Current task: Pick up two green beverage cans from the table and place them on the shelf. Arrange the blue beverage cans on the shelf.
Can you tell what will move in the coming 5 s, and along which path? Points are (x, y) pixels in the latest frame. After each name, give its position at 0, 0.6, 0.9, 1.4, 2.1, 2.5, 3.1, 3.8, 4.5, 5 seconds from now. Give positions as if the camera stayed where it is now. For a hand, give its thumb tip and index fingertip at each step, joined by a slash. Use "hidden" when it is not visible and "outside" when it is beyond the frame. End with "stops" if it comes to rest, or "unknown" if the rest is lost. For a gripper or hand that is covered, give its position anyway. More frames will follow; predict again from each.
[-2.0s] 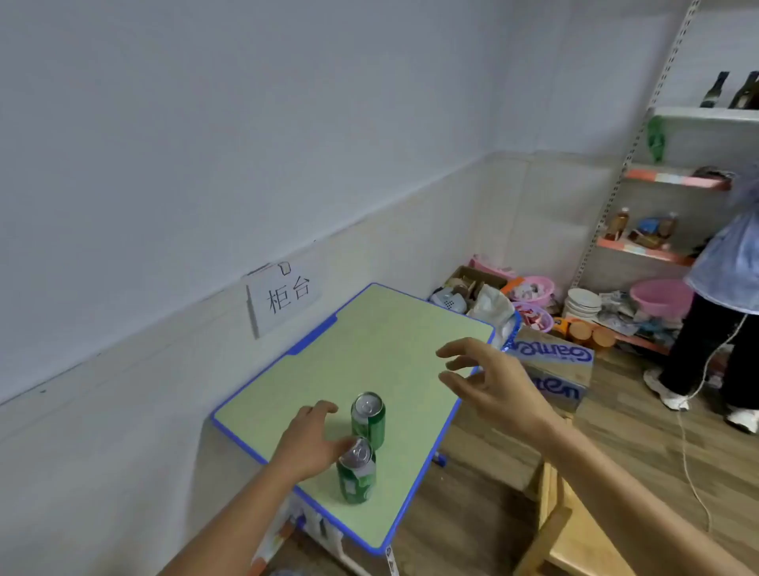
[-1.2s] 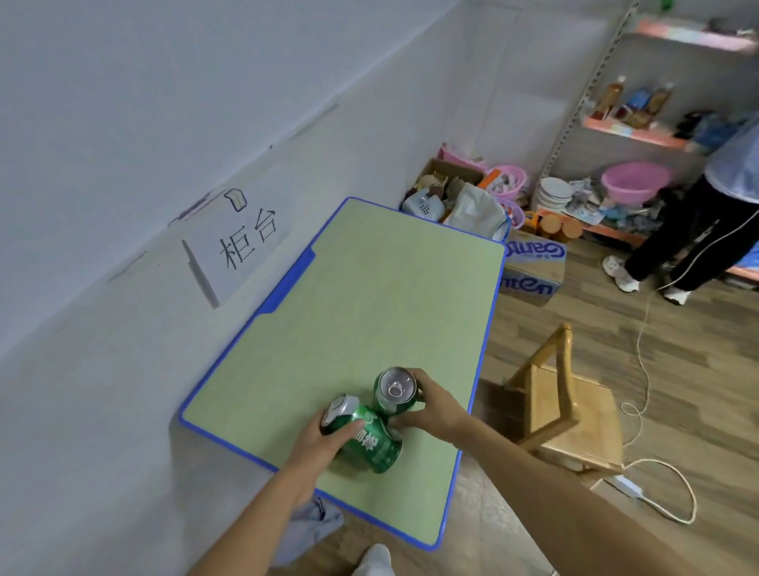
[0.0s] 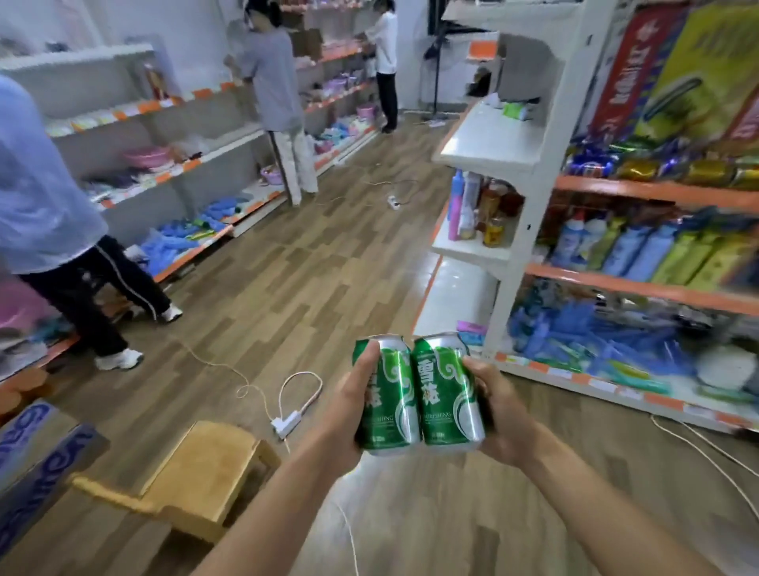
green Sprite can: (385, 394) (623, 287) (661, 237) outside outside outside outside outside outside hidden
green Sprite can: (447, 391) (681, 317) (716, 268) outside outside outside outside outside hidden hidden
left hand: (385, 346)/(413, 363) (640, 250)/(652, 284) (687, 200)/(688, 237) outside outside outside outside outside outside (640, 149)/(634, 140)
right hand: (453, 366)/(412, 372) (704, 288)/(643, 299) (727, 230)/(681, 250) outside outside outside outside outside outside (680, 143)/(668, 135)

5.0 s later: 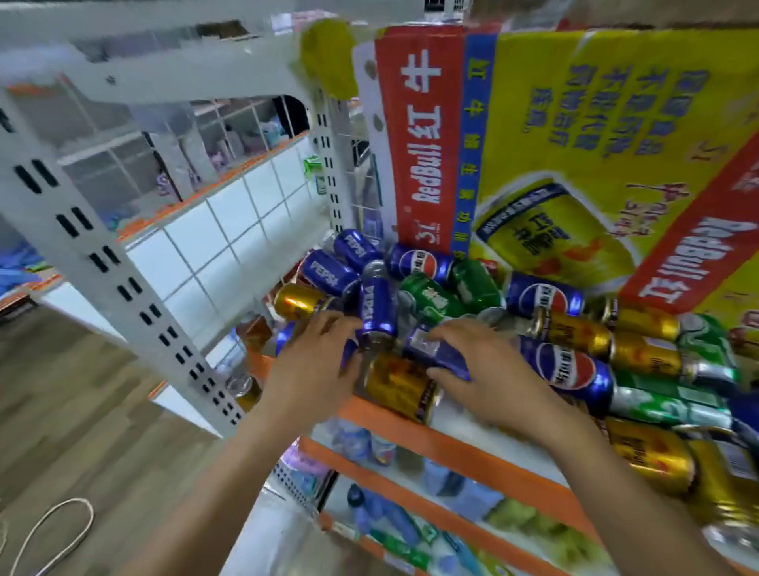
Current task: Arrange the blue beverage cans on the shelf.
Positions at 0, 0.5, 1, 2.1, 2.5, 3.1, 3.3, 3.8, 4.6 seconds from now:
blue Pepsi can: (288, 338) (327, 358) (335, 355) (327, 335) stops
blue Pepsi can: (376, 309) (372, 319) (364, 323) (381, 299) stops
blue Pepsi can: (330, 273) (330, 273) (330, 273) (335, 263) (317, 249) (323, 239) (319, 240) (299, 229) (294, 199)
blue Pepsi can: (420, 264) (420, 264) (420, 264) (416, 264) (397, 264) (416, 248) (412, 246) (400, 261) (425, 252)
left hand: (355, 353)/(359, 321) (303, 357)/(329, 312) (343, 369)/(351, 319) (347, 270)/(337, 247) (356, 289)/(352, 259) (328, 231)/(330, 240) (321, 233)/(322, 242) (309, 230)/(311, 235) (362, 254)/(372, 244)
right hand: (422, 364)/(416, 327) (384, 327)/(351, 296) (375, 336)/(347, 306) (402, 250)/(407, 230) (392, 256)/(381, 236) (412, 260)/(416, 227) (406, 261)/(420, 224) (395, 266)/(422, 240) (408, 254)/(436, 222)

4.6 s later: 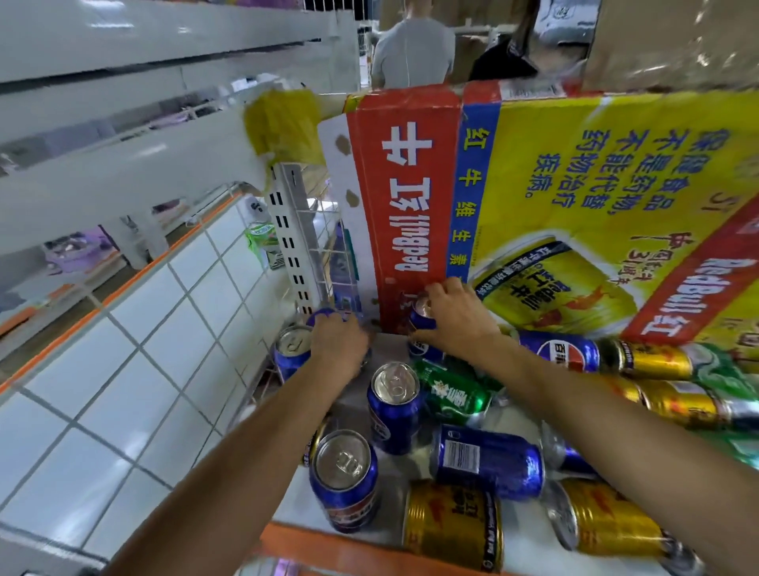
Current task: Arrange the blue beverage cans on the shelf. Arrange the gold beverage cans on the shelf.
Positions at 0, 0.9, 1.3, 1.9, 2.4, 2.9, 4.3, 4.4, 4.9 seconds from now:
blue Pepsi can: (330, 321) (346, 331) (349, 328) (342, 324) stops
green Sprite can: (453, 393) (444, 368) (447, 360) (449, 353) stops
green Sprite can: (487, 363) (487, 363) (487, 363) (479, 355) (486, 349) (485, 329) (481, 324) stops
gold Red Bull can: (318, 439) (318, 439) (318, 439) (310, 436) (312, 424) (328, 407) (316, 406) stops
blue Pepsi can: (487, 462) (487, 462) (487, 462) (487, 462) (487, 462) (487, 462) (488, 437) (486, 427) (485, 424)
blue Pepsi can: (567, 451) (567, 451) (567, 451) (567, 451) (567, 451) (567, 451) (606, 446) (605, 444) (560, 419)
left hand: (350, 340)/(356, 323) (364, 305)/(323, 294) (350, 323)/(354, 297) (317, 457)/(330, 388) (300, 450)/(314, 385) (343, 423)/(336, 370) (527, 459)/(526, 403) (517, 446)/(521, 386) (499, 425)/(514, 365)
right hand: (409, 336)/(431, 290) (438, 379)/(453, 348) (426, 348)/(436, 326) (469, 393)/(482, 329) (479, 382)/(483, 327) (472, 336)/(478, 292) (631, 472)/(611, 402) (636, 478)/(609, 405) (548, 426)/(549, 363)

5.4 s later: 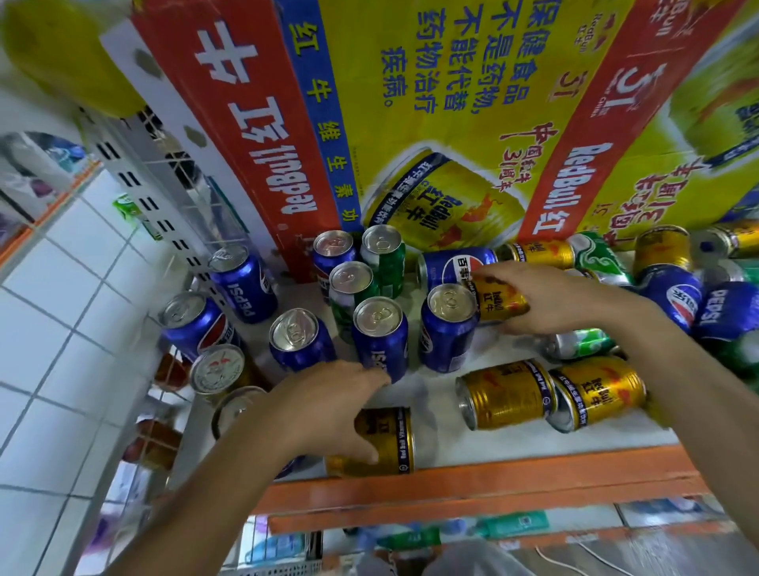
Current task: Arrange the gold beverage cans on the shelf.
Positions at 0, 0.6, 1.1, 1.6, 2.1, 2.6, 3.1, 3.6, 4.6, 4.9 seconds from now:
gold Red Bull can: (374, 442) (377, 442) (404, 425) (388, 416) stops
blue Pepsi can: (458, 267) (458, 267) (458, 267) (458, 267) (458, 267) (460, 263) (463, 259) (465, 254) (470, 249) (482, 257)
gold Red Bull can: (568, 287) (568, 287) (562, 289) (557, 291) (551, 293) (539, 293) (545, 293) (537, 282) (535, 292) (538, 289)
left hand: (384, 451)/(401, 374) (362, 477)/(366, 420) (409, 453)/(385, 384) (410, 392)/(393, 343) (490, 261)/(489, 230) (494, 272)/(483, 257) (501, 279)/(485, 265) (468, 266)/(439, 229) (462, 271)/(425, 241) (501, 243)/(475, 205)
right hand: (489, 329)/(468, 273) (517, 318)/(497, 267) (506, 319)/(491, 276) (490, 314)/(470, 259) (555, 309)/(550, 265) (558, 300)/(527, 267) (568, 296)/(550, 269) (523, 271)/(530, 263) (527, 267)/(516, 270) (574, 246)/(567, 245)

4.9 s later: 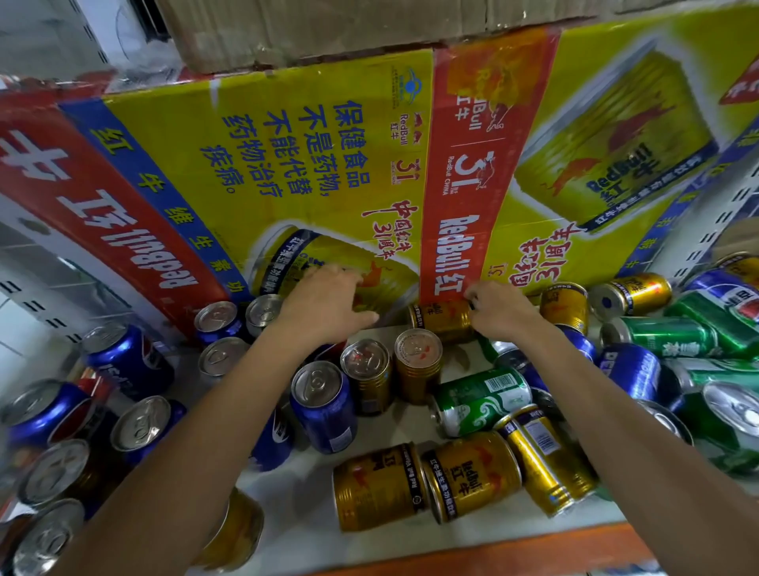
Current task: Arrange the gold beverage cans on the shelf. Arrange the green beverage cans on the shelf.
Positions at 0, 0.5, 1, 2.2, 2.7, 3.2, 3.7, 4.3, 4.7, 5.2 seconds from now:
gold Red Bull can: (379, 487) (379, 487) (390, 484) (370, 469) stops
gold Red Bull can: (442, 318) (437, 317) (425, 320) (416, 310) stops
gold Red Bull can: (471, 475) (471, 475) (471, 475) (480, 473) (500, 486) (477, 475) (427, 429) (416, 416) stops
green Sprite can: (480, 400) (480, 400) (480, 400) (480, 400) (452, 400) (453, 392) (473, 378) (494, 367) stops
gold Red Bull can: (546, 458) (546, 458) (546, 458) (546, 458) (546, 458) (546, 458) (546, 458) (546, 458) (558, 480) (554, 468)
green Sprite can: (500, 347) (500, 347) (500, 347) (500, 347) (500, 347) (500, 347) (500, 347) (500, 347) (504, 321) (493, 318)
left hand: (380, 314)/(362, 273) (445, 412)/(437, 392) (376, 536)/(391, 438) (464, 517)/(450, 437) (511, 522)/(463, 445) (488, 510)/(468, 437) (432, 471)/(423, 397) (496, 396)/(497, 362) (540, 508)/(572, 463) (524, 524)/(564, 438)
right hand: (467, 309)/(463, 307) (463, 330)/(454, 288) (455, 335)/(451, 303) (475, 382)/(467, 355) (482, 428)/(449, 372) (470, 420)/(452, 386) (474, 410)/(456, 348) (536, 334)/(500, 291) (492, 314)/(505, 309) (473, 346)/(502, 322)

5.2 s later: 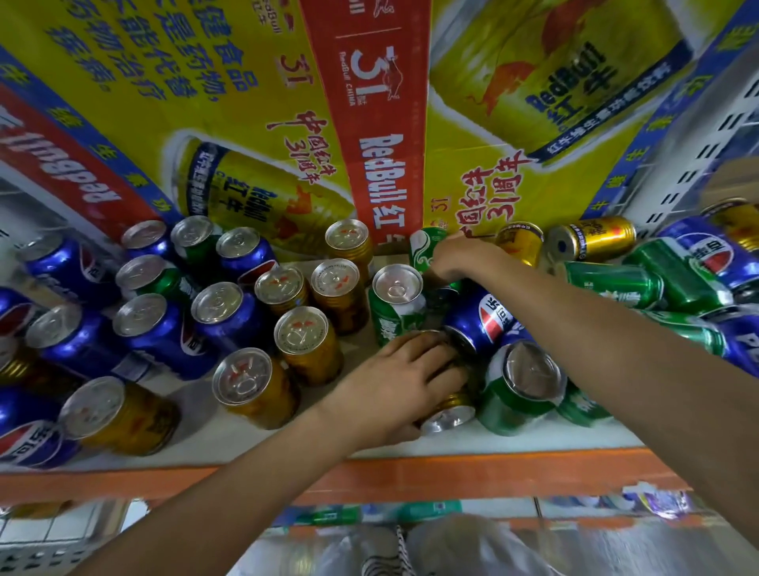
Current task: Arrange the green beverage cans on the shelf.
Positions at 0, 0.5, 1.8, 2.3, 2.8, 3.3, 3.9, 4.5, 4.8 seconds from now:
gold Red Bull can: (448, 401) (397, 384) (393, 392) stops
green Sprite can: (432, 255) (412, 250) (413, 228) stops
blue Pepsi can: (479, 318) (479, 318) (499, 298) (497, 295) (456, 279) (450, 250) stops
gold Red Bull can: (518, 242) (518, 242) (514, 250) (503, 264) (517, 246) (524, 241) stops
blue Pepsi can: (544, 322) (544, 322) (544, 322) (544, 322) (544, 322) (544, 322) (559, 318) (525, 314) (491, 318)
green Sprite can: (610, 285) (610, 285) (610, 285) (610, 285) (610, 285) (610, 285) (610, 285) (593, 271) (570, 279)
left hand: (408, 447)/(458, 375) (411, 412)/(411, 339) (476, 336)/(483, 281) (485, 338)/(478, 268) (479, 255)/(452, 229) (532, 269)/(523, 236) (555, 352)/(521, 327) (525, 321)/(493, 280) (509, 334)/(490, 273)
right hand: (406, 282)/(449, 261) (409, 264)/(427, 253) (534, 245)/(512, 222) (516, 274)/(469, 246) (507, 254)/(510, 221) (544, 248)/(544, 226) (644, 307)/(610, 276) (574, 283)/(551, 232) (536, 280)/(511, 225)

